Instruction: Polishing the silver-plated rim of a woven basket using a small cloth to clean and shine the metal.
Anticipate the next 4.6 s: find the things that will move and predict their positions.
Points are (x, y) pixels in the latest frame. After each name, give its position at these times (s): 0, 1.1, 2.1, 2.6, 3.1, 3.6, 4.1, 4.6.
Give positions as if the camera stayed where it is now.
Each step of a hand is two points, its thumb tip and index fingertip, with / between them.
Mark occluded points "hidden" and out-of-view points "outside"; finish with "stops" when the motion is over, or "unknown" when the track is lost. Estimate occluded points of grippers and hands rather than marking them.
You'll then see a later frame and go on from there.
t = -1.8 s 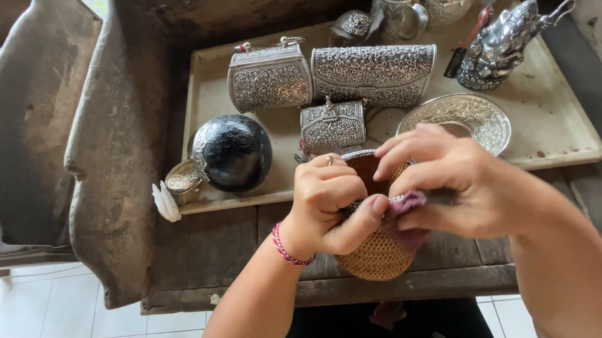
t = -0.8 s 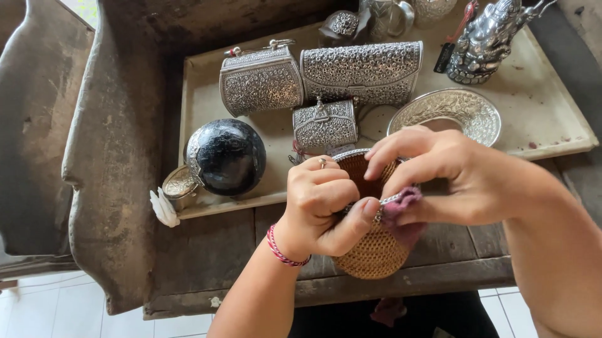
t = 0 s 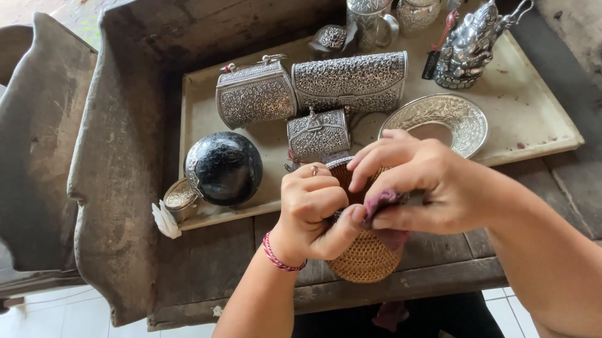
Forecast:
woven basket with silver rim: (363, 221) (357, 227) (361, 224) (355, 211) (360, 216) (361, 217) (355, 216) (349, 218)
small purple polishing cloth: (386, 212) (405, 207) (404, 207) (378, 186) (383, 206) (390, 205) (394, 191) (388, 202)
left hand: (361, 206)/(332, 222) (352, 210)/(333, 218) (347, 214)/(328, 219) (332, 199)/(321, 205) (352, 214)/(322, 220) (349, 214)/(324, 219) (336, 210)/(323, 213) (355, 203)/(342, 218)
right hand: (374, 226)/(364, 215) (402, 216)/(390, 203) (405, 212)/(388, 178) (385, 215)/(375, 173) (384, 227)/(380, 207) (392, 224)/(377, 201) (397, 213)/(381, 192) (387, 217)/(380, 202)

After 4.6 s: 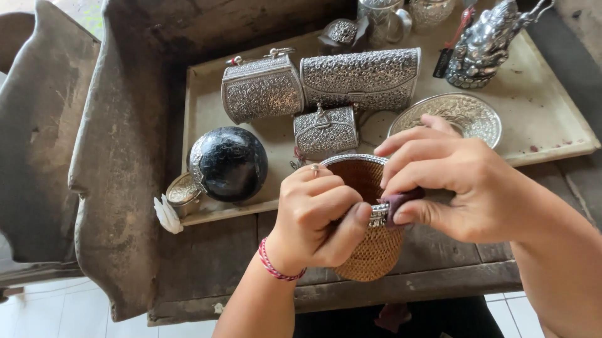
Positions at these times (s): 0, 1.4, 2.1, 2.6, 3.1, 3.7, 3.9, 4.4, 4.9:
woven basket with silver rim: (361, 219) (376, 223) (373, 223) (362, 224) (354, 222) (353, 224) (353, 223) (355, 224) (363, 219)
small purple polishing cloth: (401, 203) (404, 210) (418, 199) (408, 202) (385, 211) (386, 214) (407, 195) (402, 202) (394, 216)
left hand: (368, 203)/(353, 218) (358, 196)/(330, 219) (351, 195)/(327, 214) (329, 195)/(324, 207) (358, 196)/(326, 221) (359, 198)/(324, 223) (352, 194)/(316, 219) (335, 194)/(319, 212) (373, 203)/(347, 220)
right hand: (400, 219)/(392, 203) (399, 232)/(391, 212) (415, 218)/(395, 193) (409, 213)/(388, 198) (369, 228)/(376, 212) (380, 237)/(370, 216) (405, 212)/(382, 190) (403, 218)/(382, 202) (372, 237)/(376, 217)

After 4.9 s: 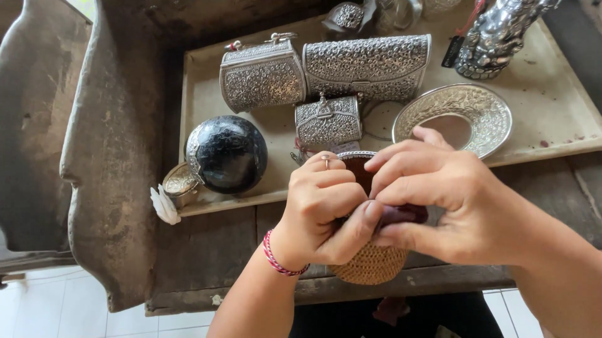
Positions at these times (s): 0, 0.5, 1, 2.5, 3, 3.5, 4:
small purple polishing cloth: (399, 215) (393, 208) (392, 209) (420, 197) (402, 208) (389, 209) (390, 209)
left hand: (378, 203)/(350, 219) (367, 196)/(334, 219) (365, 196)/(329, 216) (347, 189)/(341, 206) (369, 195)/(334, 221) (366, 191)/(329, 215) (363, 191)/(325, 214)
right hand: (375, 236)/(379, 215) (377, 235)/(376, 211) (381, 235)/(376, 210) (417, 201)/(405, 203) (376, 234)/(385, 215) (379, 240)/(366, 209) (385, 235)/(357, 202)

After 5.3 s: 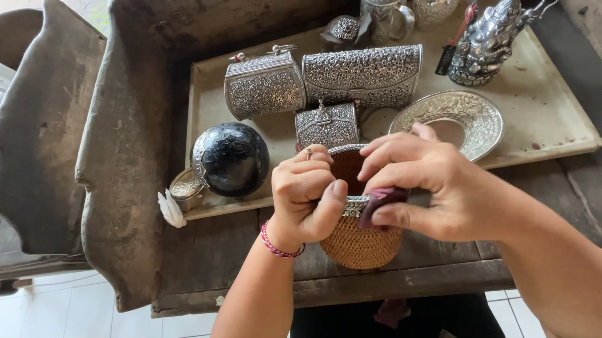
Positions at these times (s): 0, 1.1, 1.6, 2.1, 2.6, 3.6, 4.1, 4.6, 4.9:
small purple polishing cloth: (381, 203) (407, 176) (406, 188) (413, 171) (404, 174) (386, 188) (387, 192) (389, 193) (398, 183)
left hand: (342, 179)/(314, 205) (354, 179)/(333, 204) (360, 187)/(328, 210) (347, 182)/(326, 205) (347, 183)/(320, 204) (354, 182)/(328, 205) (360, 188)/(333, 211) (359, 185)/(332, 208) (355, 186)/(328, 207)
right hand: (376, 222)/(371, 202) (404, 186)/(383, 172) (407, 208)/(385, 184) (417, 169)/(403, 165) (403, 181)/(385, 165) (385, 198)/(372, 174) (378, 212)/(367, 195) (378, 213)/(363, 194) (386, 210)/(376, 192)

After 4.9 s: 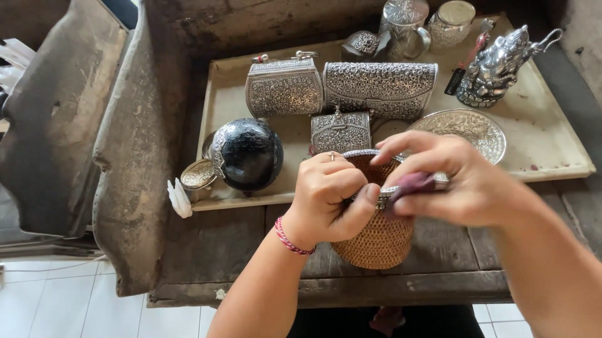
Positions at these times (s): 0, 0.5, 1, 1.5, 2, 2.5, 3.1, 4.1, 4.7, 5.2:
woven basket with silver rim: (372, 210) (373, 207) (377, 209) (374, 208) (375, 209) (393, 215) (384, 216) (383, 218) (384, 218) (379, 215)
small purple polishing cloth: (410, 188) (403, 177) (415, 185) (410, 183) (410, 187) (411, 195) (409, 185) (416, 193) (399, 207) (416, 184)
left hand: (374, 185)/(344, 204) (370, 180)/(347, 200) (379, 186)/(348, 206) (372, 183)/(349, 203) (367, 184)/(342, 203) (378, 194)/(378, 197) (376, 182)/(343, 206) (376, 189)/(340, 208) (378, 193)/(349, 210) (359, 177)/(357, 192)
right hand: (397, 213)/(388, 195) (409, 193)/(420, 170) (418, 200)/(409, 183) (413, 196)/(400, 182) (411, 200)/(396, 187) (411, 201)/(404, 203) (413, 205)/(401, 187) (414, 214)/(400, 196) (390, 229)/(386, 208) (410, 199)/(399, 184)

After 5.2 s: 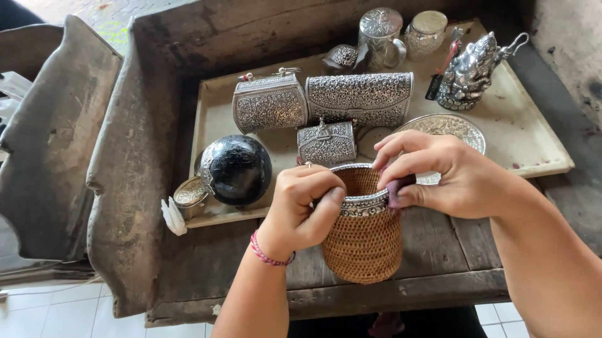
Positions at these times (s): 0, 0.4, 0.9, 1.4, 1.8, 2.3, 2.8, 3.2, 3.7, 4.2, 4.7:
small purple polishing cloth: (398, 191) (381, 208) (375, 209) (400, 193) (378, 193) (391, 201) (386, 200) (397, 194) (389, 197) (393, 193) (397, 197)
left hand: (339, 188)/(340, 202) (363, 196)/(335, 223) (356, 194)/(332, 220) (336, 188)/(324, 212) (359, 186)/(344, 209) (361, 193)/(334, 217) (354, 188)/(329, 214) (354, 192)/(328, 217) (353, 195)/(327, 218) stops
right hand: (393, 205)/(382, 192) (368, 230)/(365, 207) (364, 230)/(358, 211) (394, 206)/(383, 197) (367, 215)/(362, 192) (384, 230)/(379, 213) (387, 209)/(371, 191) (396, 205)/(377, 187) (391, 206)/(373, 191) (394, 204)/(386, 185) (397, 210)/(379, 194)

